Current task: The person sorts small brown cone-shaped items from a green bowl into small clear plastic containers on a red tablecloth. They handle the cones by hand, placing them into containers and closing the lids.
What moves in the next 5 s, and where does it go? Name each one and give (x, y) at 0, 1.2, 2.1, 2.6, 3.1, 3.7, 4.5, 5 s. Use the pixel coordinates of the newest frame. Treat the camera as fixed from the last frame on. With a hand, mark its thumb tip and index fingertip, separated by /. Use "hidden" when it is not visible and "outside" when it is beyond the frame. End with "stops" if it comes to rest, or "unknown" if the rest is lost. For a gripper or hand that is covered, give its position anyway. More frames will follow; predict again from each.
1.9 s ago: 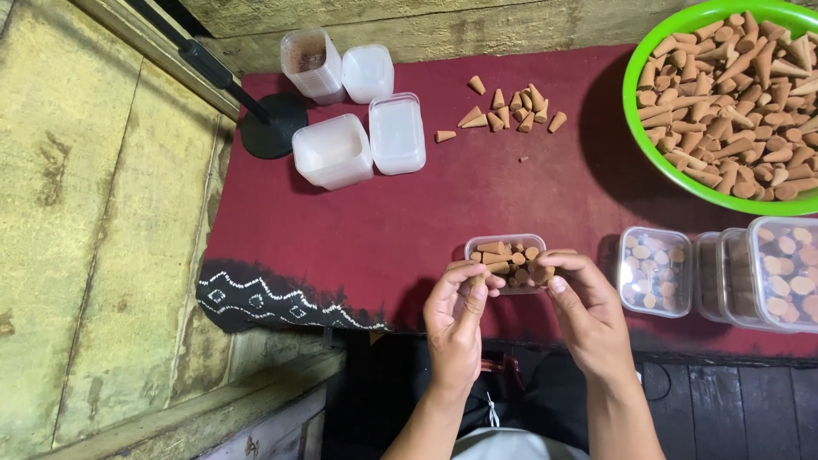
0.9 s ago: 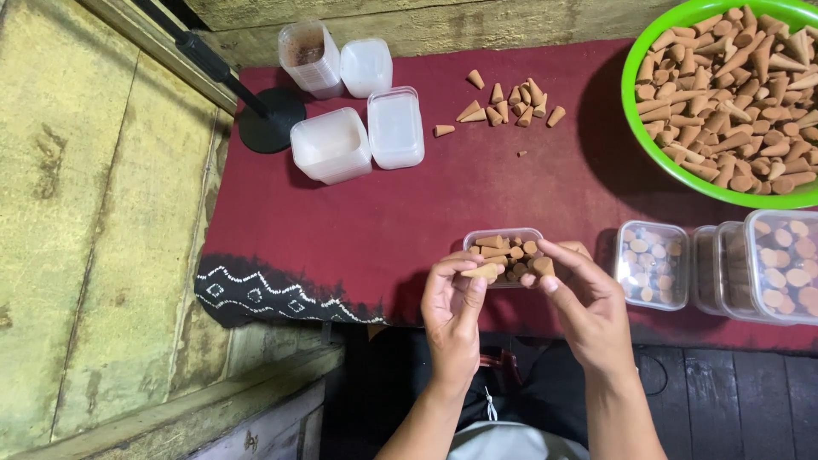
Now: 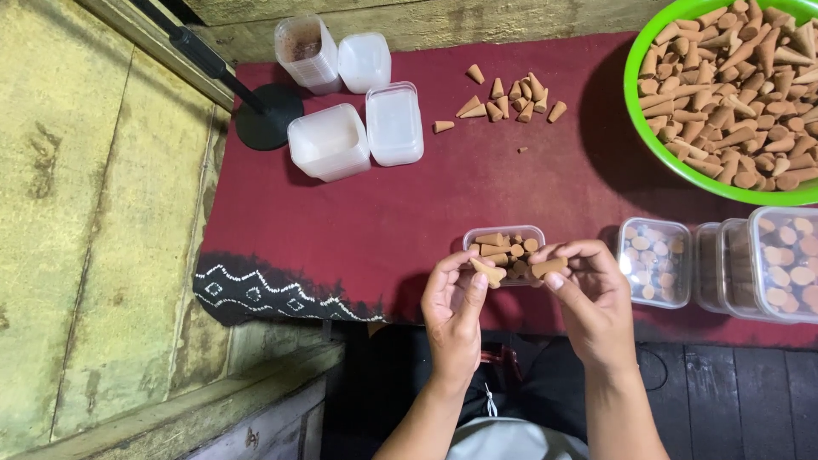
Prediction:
pale tan cone: (488, 271) (454, 259) (437, 248) (438, 247) (437, 248) (440, 250) (449, 250) (493, 270)
left hand: (480, 276)/(476, 256) (450, 267)/(445, 250) (434, 255)/(430, 241) (435, 253)/(431, 240) (434, 255)/(430, 241) (437, 257)/(435, 243) (445, 256)/(441, 243) (496, 276)/(491, 262)
right hand: (548, 276)/(556, 257) (543, 269)/(542, 256) (493, 274)/(501, 269) (486, 269)/(484, 257) (485, 269)/(493, 266) (492, 277)/(498, 275) (498, 260)/(492, 246) (506, 272)/(508, 267)

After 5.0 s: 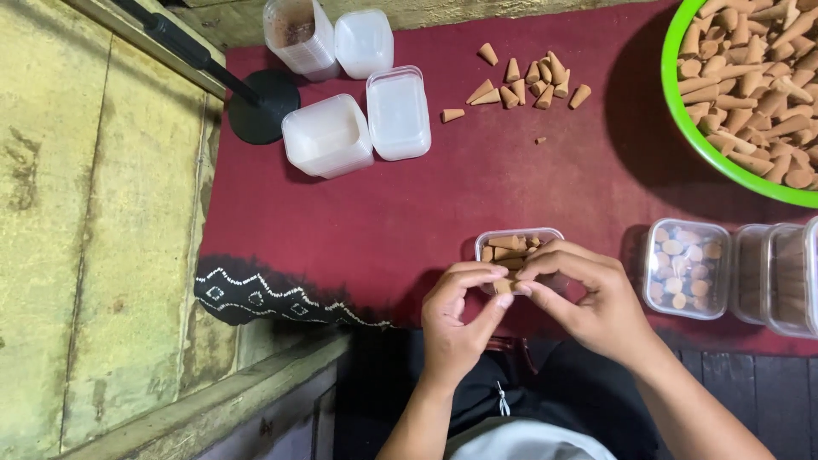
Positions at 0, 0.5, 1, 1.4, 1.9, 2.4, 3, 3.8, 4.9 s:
pale tan cone: (504, 285) (515, 267) (498, 271) (493, 274) (493, 271) (491, 272) (499, 263) (496, 268) hidden
left hand: (507, 292)/(501, 278) (487, 273)/(481, 243) (487, 256)/(481, 235) stops
right hand: (517, 288)/(521, 282) (524, 268)/(517, 250) (500, 277)/(499, 262) (499, 270)/(499, 266) (498, 264)/(503, 262) (497, 267)/(500, 265) (507, 265)/(507, 259) (508, 282)/(517, 282) (506, 283)/(506, 278)

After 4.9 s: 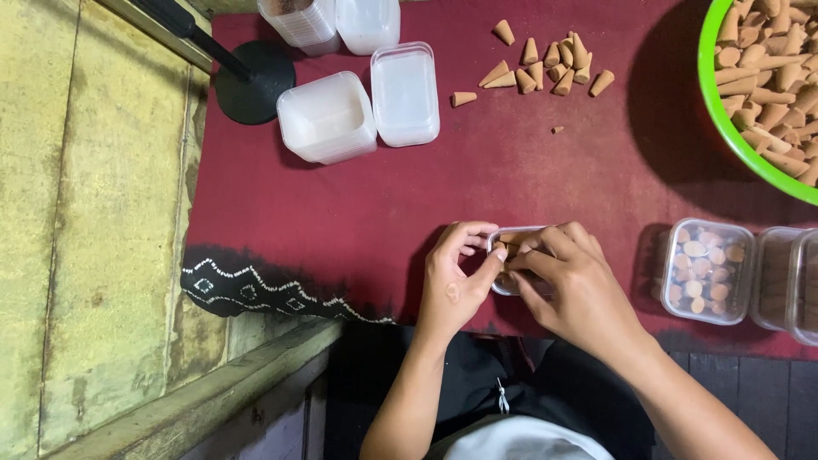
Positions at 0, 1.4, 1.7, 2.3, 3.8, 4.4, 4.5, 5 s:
short brown cone: (525, 80) (525, 80) (525, 80) hidden (566, 298) (555, 304) (555, 305) (553, 315)
left hand: (501, 252)/(497, 230) (493, 192)/(493, 163) (504, 108)/(512, 81) (493, 99)/(510, 76) (552, 302)/(551, 284) (547, 310)/(540, 287) (550, 309)/(545, 288) (560, 321)/(556, 306)
right hand: (516, 280)/(516, 275) (563, 188)/(565, 163) (569, 90)/(565, 70) (533, 68)/(539, 86) (569, 294)/(566, 274) (553, 304)/(560, 286) (554, 307)/(562, 293) (551, 308)/(551, 293)

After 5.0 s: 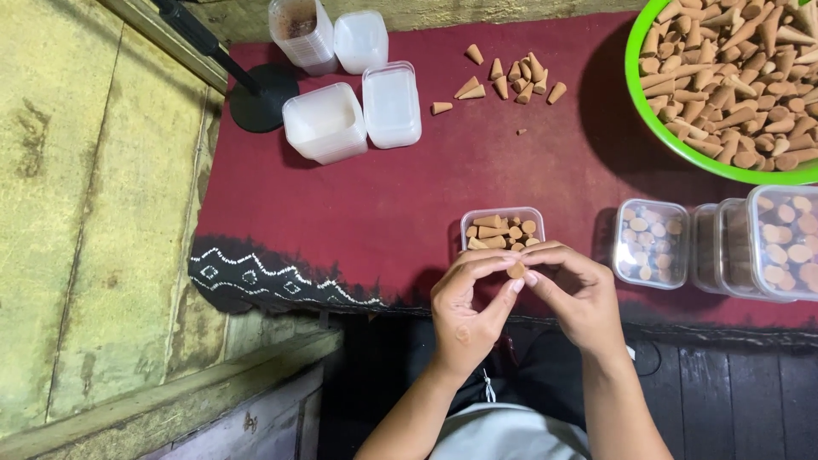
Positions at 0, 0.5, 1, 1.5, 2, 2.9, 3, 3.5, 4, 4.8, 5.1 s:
short brown cone: (516, 270) (510, 273) (506, 273) (522, 241) (488, 234) (483, 233) (483, 233) (478, 230) hidden hidden hidden
left hand: (523, 276)/(517, 259) (505, 278)/(501, 266) (506, 283)/(500, 266) (450, 256)/(454, 249) (446, 246)/(452, 242) (465, 252)/(463, 241) stops
right hand: (520, 275)/(520, 262) (524, 280)/(532, 273) (517, 282)/(525, 271) (527, 246)/(529, 236) (502, 250)/(498, 242) (497, 247)/(490, 246) (499, 247)/(490, 244) (490, 248)/(481, 234) (489, 234)/(478, 221) (485, 235)/(479, 220) (486, 239)/(485, 224)

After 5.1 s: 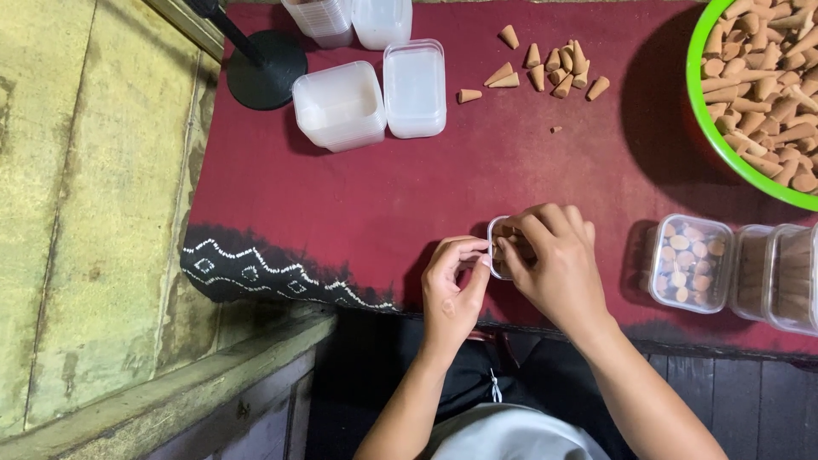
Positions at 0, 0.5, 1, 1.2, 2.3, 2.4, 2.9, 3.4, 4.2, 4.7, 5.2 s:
clear plastic lid: (414, 87) (414, 87) (414, 87) (414, 87) (414, 87) (414, 87) (414, 87) (414, 87) (426, 83) (489, 136) (527, 187)
left hand: (485, 257)/(488, 246) (486, 258)/(489, 246) (481, 252)/(486, 237) (494, 241)/(502, 226) (496, 243)/(510, 228) (495, 244)/(507, 227) (455, 203)/(455, 186) (410, 142)/(413, 138) (413, 144)/(411, 137) (453, 167)/(446, 151) (474, 200)/(472, 181)
right hand: (507, 245)/(508, 229) (512, 241)/(517, 232) (553, 230)/(541, 217) (567, 230)/(559, 217) (568, 239)/(560, 223) (567, 236)/(560, 222) (542, 187)/(547, 170) (457, 35)/(458, 49) (461, 45)/(457, 52) (539, 142)/(529, 121) (565, 189)/(558, 173)

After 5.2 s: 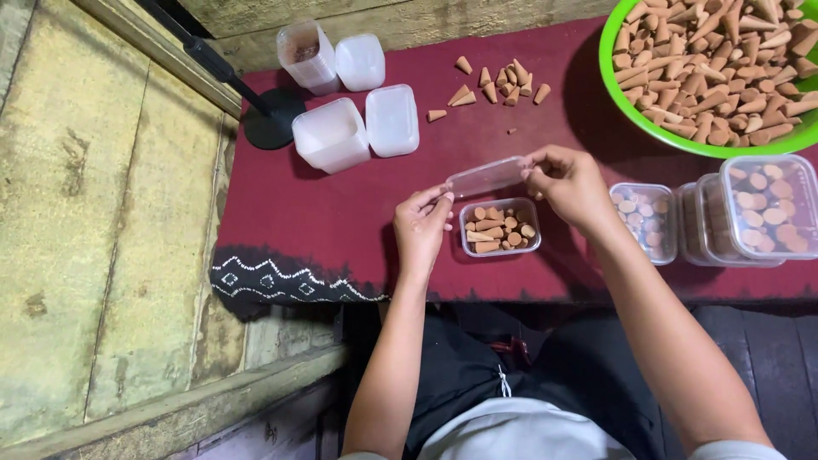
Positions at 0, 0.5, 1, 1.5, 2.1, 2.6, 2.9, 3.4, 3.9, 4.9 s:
small clear plastic container: (500, 226) (500, 226) (500, 226) (500, 226) (500, 226) (500, 226) (492, 228) (506, 240) (599, 237) (649, 234)
clear plastic lid: (488, 176) (498, 224) (498, 225) (498, 221) (495, 223) (493, 225) (490, 224) (506, 237) (601, 234) (650, 231)
left hand: (451, 198)/(448, 183) (462, 237)/(462, 214) (469, 243)/(466, 218) (471, 233)/(470, 205) (479, 234)/(476, 198) (480, 238)/(475, 199) (495, 239)/(473, 198) (472, 242)/(471, 232) (555, 212)/(565, 202) (610, 205)/(613, 197)
right hand: (527, 179)/(519, 166) (535, 225)/(531, 212) (538, 227)/(539, 211) (525, 219)/(528, 197) (510, 226)/(503, 196) (511, 225)/(504, 192) (511, 226)/(504, 194) (505, 279)/(527, 233) (580, 282)/(629, 253) (633, 285)/(643, 295)

